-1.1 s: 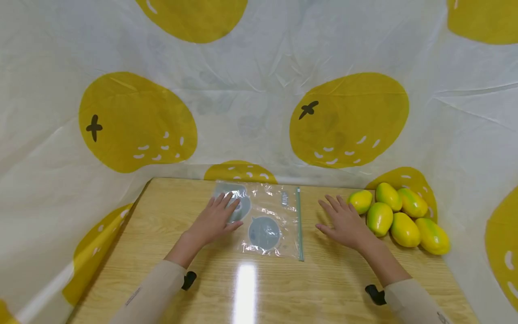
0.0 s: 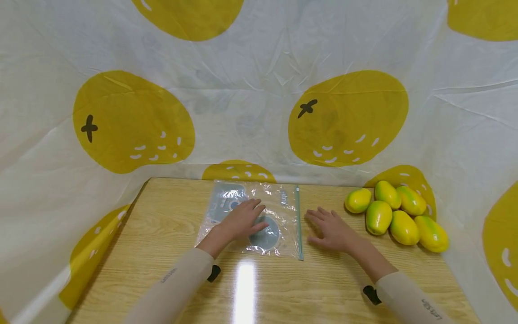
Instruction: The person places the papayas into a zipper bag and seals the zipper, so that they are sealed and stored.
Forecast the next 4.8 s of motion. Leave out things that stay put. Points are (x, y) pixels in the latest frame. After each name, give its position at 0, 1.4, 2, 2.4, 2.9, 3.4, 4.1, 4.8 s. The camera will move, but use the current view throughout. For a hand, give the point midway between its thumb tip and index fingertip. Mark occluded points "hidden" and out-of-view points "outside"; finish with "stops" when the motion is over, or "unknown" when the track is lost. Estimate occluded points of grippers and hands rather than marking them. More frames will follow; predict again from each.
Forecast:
left hand: (271, 216) (287, 231) (294, 229) (297, 227) (297, 227) (295, 228) (291, 228) (293, 223)
right hand: (312, 228) (305, 236) stops

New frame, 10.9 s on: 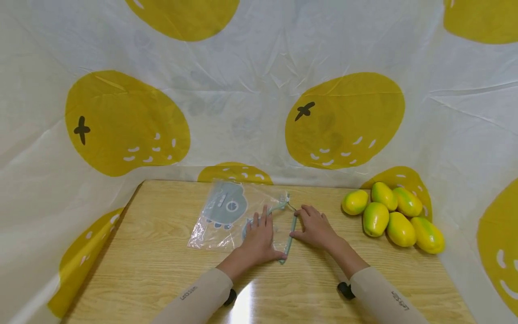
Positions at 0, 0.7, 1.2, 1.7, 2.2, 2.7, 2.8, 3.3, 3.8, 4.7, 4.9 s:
yellow-green papaya: (355, 202) (355, 202) (355, 202) (355, 202) (355, 202) (355, 202) (355, 202) (351, 204) (345, 203) (340, 202) (334, 205)
right hand: (298, 225) (298, 226) (297, 223) (320, 215) (365, 208) (364, 204) (363, 203) (358, 203) (349, 204) (344, 202) (338, 207)

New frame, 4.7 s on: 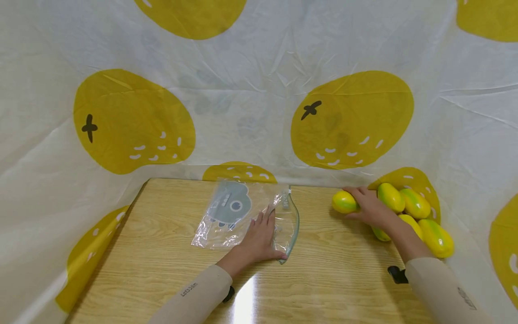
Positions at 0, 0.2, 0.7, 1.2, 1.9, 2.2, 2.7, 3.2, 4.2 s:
yellow-green papaya: (346, 202) (340, 206) (322, 213) (306, 221) (294, 219) (291, 216) (286, 212) (280, 207) (277, 205)
right hand: (350, 203) (344, 207) (328, 215) (313, 221) (306, 219) (305, 217) (301, 215) (301, 211) (303, 209)

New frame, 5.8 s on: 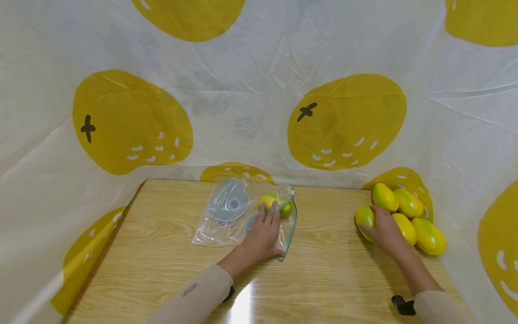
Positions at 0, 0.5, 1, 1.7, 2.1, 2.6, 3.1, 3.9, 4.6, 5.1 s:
yellow-green papaya: (275, 205) (275, 205) (275, 205) (275, 205) (275, 205) (271, 203) (264, 201) (252, 199) (246, 201) (243, 201)
yellow-green papaya: (367, 222) (362, 221) (348, 215) (319, 213) (310, 213) (303, 216) (296, 215) (285, 209) (279, 205) (276, 202)
right hand: (374, 217) (369, 220) (357, 214) (330, 213) (320, 213) (313, 216) (308, 218) (301, 215) (299, 212) (298, 212)

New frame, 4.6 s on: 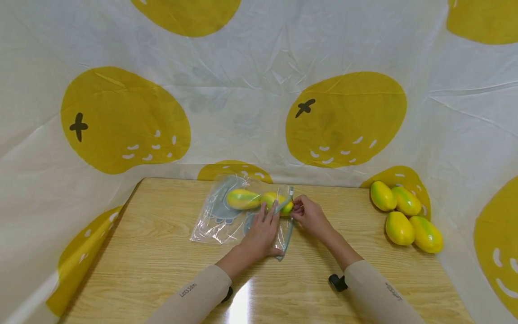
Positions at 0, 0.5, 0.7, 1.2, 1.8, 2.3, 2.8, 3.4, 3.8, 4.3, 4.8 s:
yellow-green papaya: (399, 229) (399, 229) (399, 229) (399, 229) (399, 229) (399, 229) (394, 230) (389, 232) (386, 232) (382, 229) (359, 218)
right hand: (297, 210) (296, 210) (296, 211) (319, 212) (387, 212) (396, 220) (398, 226) (392, 229) (388, 231) (387, 229) (367, 219)

